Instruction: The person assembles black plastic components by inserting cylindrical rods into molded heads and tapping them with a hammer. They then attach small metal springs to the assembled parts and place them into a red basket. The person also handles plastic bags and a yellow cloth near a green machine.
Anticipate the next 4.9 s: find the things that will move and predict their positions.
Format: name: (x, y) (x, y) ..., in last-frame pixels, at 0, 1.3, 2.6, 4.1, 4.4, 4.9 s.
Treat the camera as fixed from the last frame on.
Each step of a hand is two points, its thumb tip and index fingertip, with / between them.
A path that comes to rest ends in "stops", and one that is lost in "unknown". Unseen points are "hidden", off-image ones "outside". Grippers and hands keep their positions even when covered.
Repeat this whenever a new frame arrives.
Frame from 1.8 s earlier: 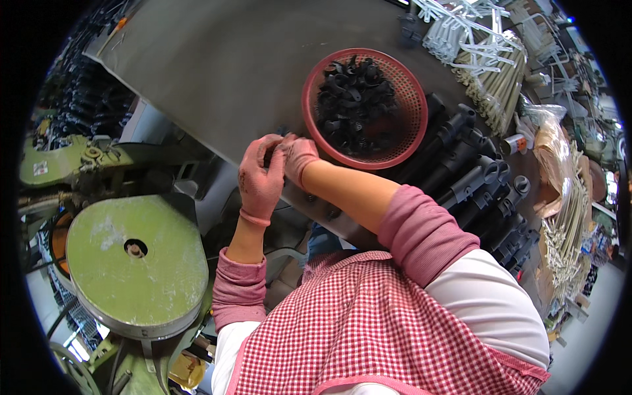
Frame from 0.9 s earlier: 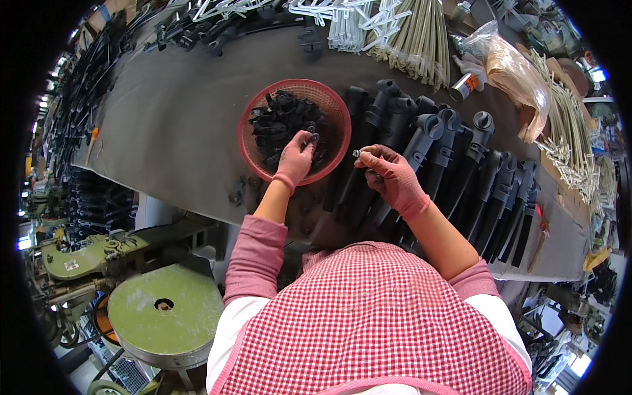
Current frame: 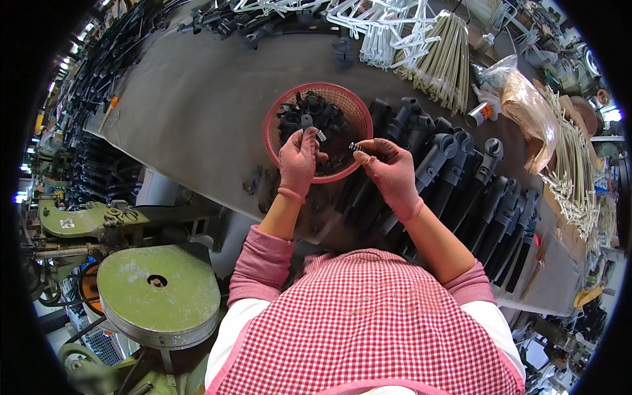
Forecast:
black plastic clip: (308, 125) (338, 219) (267, 200) stops
black plastic clip: hidden hidden hidden (316, 243) (302, 218) hidden
left hand: (318, 130)/(324, 131) (328, 227)/(330, 222) (343, 151)/(339, 152) (322, 240)/(318, 230) (316, 232)/(311, 219) (331, 168)/(327, 165)
right hand: (357, 154)/(356, 146) (336, 222)/(335, 222) (402, 184)/(393, 179) (346, 248)/(346, 236) (336, 254)/(333, 244) (348, 160)/(345, 154)

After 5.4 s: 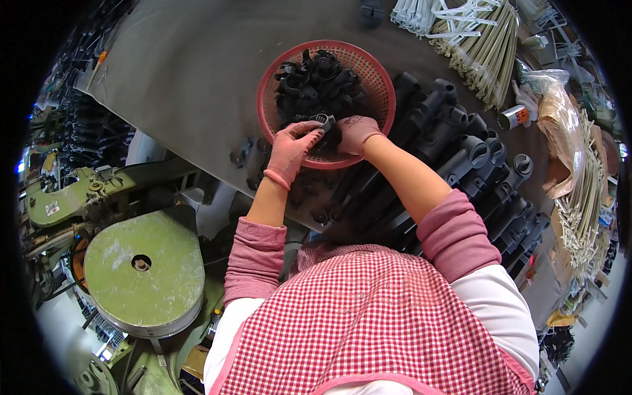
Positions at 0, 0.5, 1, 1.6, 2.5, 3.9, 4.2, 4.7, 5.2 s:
black plastic clip: (323, 124) (317, 122) (330, 131) (324, 132) (338, 169) hidden hidden hidden hidden
black plastic clip: hidden hidden hidden hidden hidden hidden (353, 137) (361, 172) (344, 160)
small metal spring: hidden (346, 117) (356, 138) (351, 142) hidden hidden hidden hidden hidden
small metal spring: hidden hidden hidden hidden hidden (391, 194) (398, 178) (372, 192) (364, 184)
left hand: (321, 130)/(322, 125) (317, 129)/(318, 124) (337, 152)/(336, 132) (337, 153)/(337, 140) (324, 179)/(334, 171) (340, 131)/(334, 127) (353, 160)/(355, 141) (357, 197)/(360, 172) (350, 190)/(349, 163)
right hand: (342, 145)/(344, 134) (350, 114)/(345, 111) (357, 143)/(349, 138) (357, 155)/(354, 143) (347, 173)/(338, 173) (398, 186)/(385, 185) (403, 181)/(392, 170) (366, 203)/(373, 175) (371, 199)/(374, 172)

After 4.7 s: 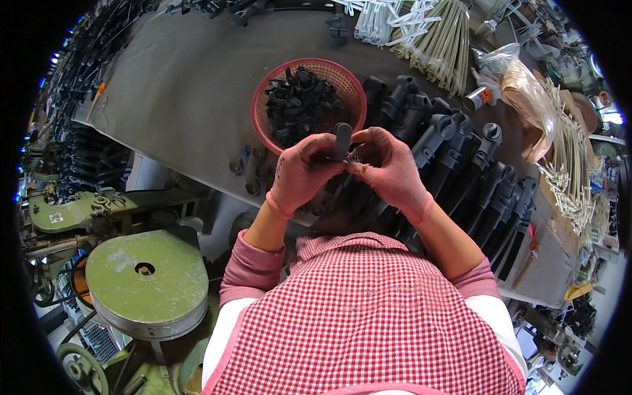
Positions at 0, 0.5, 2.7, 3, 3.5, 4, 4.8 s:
black plastic clip: (341, 142) (326, 132) (275, 219) (275, 197) hidden hidden hidden
black plastic clip: hidden hidden hidden hidden hidden (313, 130) (292, 111)
small metal spring: hidden hidden hidden (344, 209) (366, 193) (362, 184) (349, 155)
left hand: (341, 164)/(340, 142) (334, 155)/(330, 135) (278, 223)/(274, 215) (279, 199)/(275, 190) (307, 131)/(305, 133) (312, 132)/(310, 130) (291, 115)/(291, 110)
right hand: (349, 166)/(351, 144) (352, 156)/(351, 138) (338, 225)/(328, 218) (343, 212)/(339, 205) (368, 193)/(367, 190) (367, 181)/(366, 181) (361, 152)/(353, 153)

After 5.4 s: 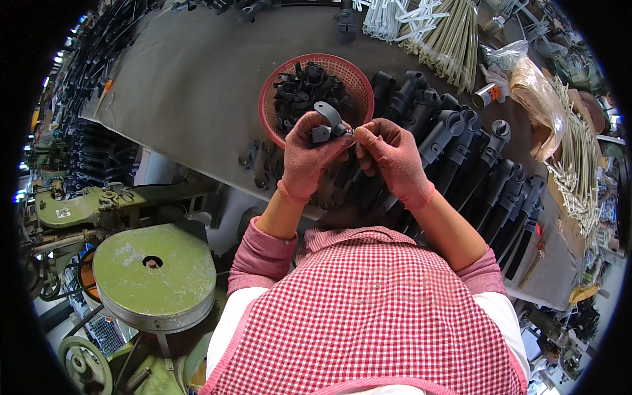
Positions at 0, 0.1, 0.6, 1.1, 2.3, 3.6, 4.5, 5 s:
black plastic clip: (328, 120) (328, 122) (323, 126) (322, 130) (328, 136) (320, 146) (343, 139) (334, 192)
small metal spring: (351, 133) (351, 134) (360, 142) (359, 140) (363, 147) (354, 148) (360, 140) hidden
left hand: (341, 138)/(336, 121) (342, 138)/(336, 122) (347, 136)/(341, 126) (350, 142)/(341, 129) (357, 152)/(347, 141) (343, 151)/(348, 144) (335, 139)/(348, 140) (327, 199)/(331, 198)
right hand: (359, 133)/(357, 137) (360, 137)/(359, 141) (358, 144)/(363, 140) (363, 146)/(358, 134) (368, 156)/(365, 143) (364, 148)/(357, 141) (370, 144)/(367, 138) (337, 203)/(336, 195)

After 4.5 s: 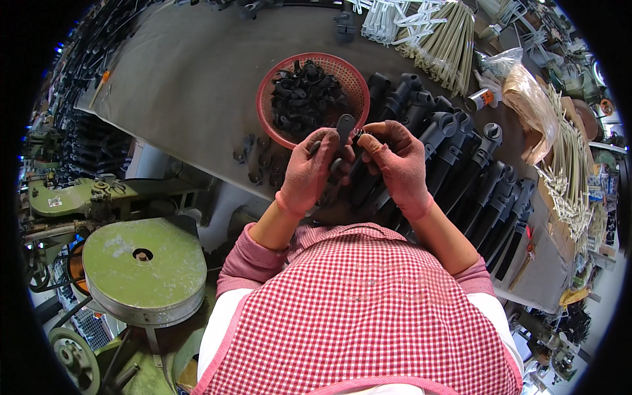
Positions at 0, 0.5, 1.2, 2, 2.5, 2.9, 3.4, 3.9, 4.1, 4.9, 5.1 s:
black plastic clip: (341, 132) (329, 187) (271, 218) (332, 170) (332, 196) (330, 208) (316, 206) (305, 209) (297, 196) (290, 213) (288, 217)
small metal spring: (358, 132) hidden hidden hidden hidden hidden hidden (292, 195) (292, 195) hidden hidden
left hand: (334, 132)/(346, 134) (322, 194)/(325, 192) (277, 219)/(279, 215) (325, 183)/(325, 160) (324, 210)/(329, 195) (326, 223)/(327, 212) (315, 217)/(313, 206) (304, 217)/(306, 214) (298, 205)/(300, 201) (293, 218)/(296, 209) (283, 220)/(286, 213)
right hand: (367, 137)/(364, 132) (332, 197)/(330, 190) (304, 204)/(302, 195) (345, 179)/(349, 175) (332, 213)/(334, 211) (330, 222)/(331, 225) (320, 212)/(320, 211) (311, 217)/(309, 211) (311, 208)/(307, 201) (293, 195)/(293, 190) (289, 197)/(290, 191)

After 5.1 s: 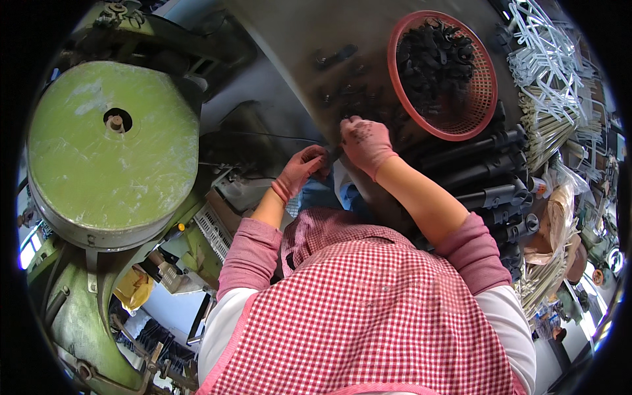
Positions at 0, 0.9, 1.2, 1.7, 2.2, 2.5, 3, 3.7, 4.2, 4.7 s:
black plastic clip: (328, 158) (353, 156) (321, 100) hidden hidden hidden hidden hidden hidden hidden
black plastic clip: hidden hidden hidden hidden (457, 82) (510, 108) (544, 153) (510, 92) (545, 187) (368, 75)
small metal spring: hidden hidden hidden hidden hidden (483, 127) (505, 139) (514, 146) hidden hidden
left hand: (322, 159)/(327, 152) (343, 160)/(348, 156) (325, 104)/(322, 89) (414, 94)/(423, 85) (424, 90)/(413, 78) (459, 94)/(462, 92) (498, 140)/(504, 134) (484, 74)/(477, 86) (489, 145)/(491, 141) (337, 80)/(336, 74)
right hand: (344, 139)/(349, 132) (354, 178)/(358, 162) (326, 153)/(335, 144) (434, 119)/(436, 107) (436, 90)/(428, 95) (498, 115)/(474, 106) (522, 151)/(504, 135) (519, 157)/(515, 144) (496, 161)/(493, 147) (441, 163)/(431, 146)

